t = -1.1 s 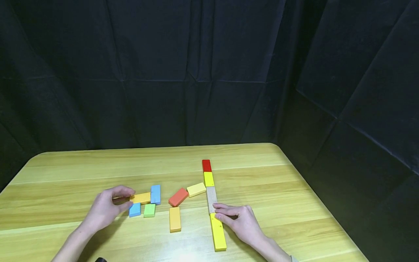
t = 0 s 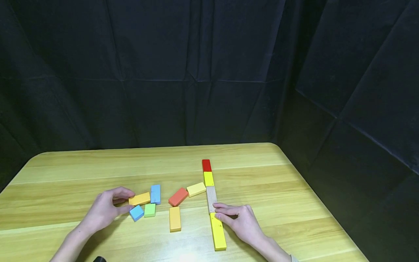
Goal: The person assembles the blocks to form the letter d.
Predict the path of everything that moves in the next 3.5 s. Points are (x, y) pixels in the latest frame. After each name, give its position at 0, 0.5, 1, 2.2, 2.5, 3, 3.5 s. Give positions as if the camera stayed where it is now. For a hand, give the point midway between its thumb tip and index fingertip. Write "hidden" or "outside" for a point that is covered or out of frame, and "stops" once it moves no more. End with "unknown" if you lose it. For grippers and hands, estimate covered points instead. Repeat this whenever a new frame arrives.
orange rectangular block: (139, 199) (138, 199) (140, 201) (166, 243) (172, 250) (173, 248) (176, 245)
left hand: (146, 198) (146, 198) (146, 200) (172, 235) (178, 241) (178, 234) (178, 232)

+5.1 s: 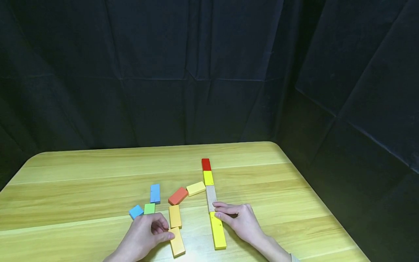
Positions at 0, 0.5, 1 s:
left hand: (181, 228) (181, 228) (171, 215)

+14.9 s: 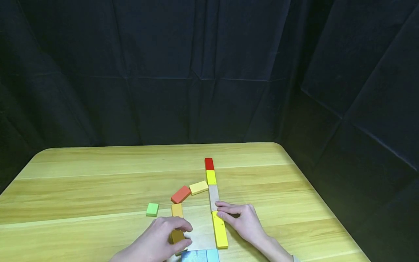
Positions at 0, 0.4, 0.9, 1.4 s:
left hand: (201, 231) (175, 213) (162, 205) unknown

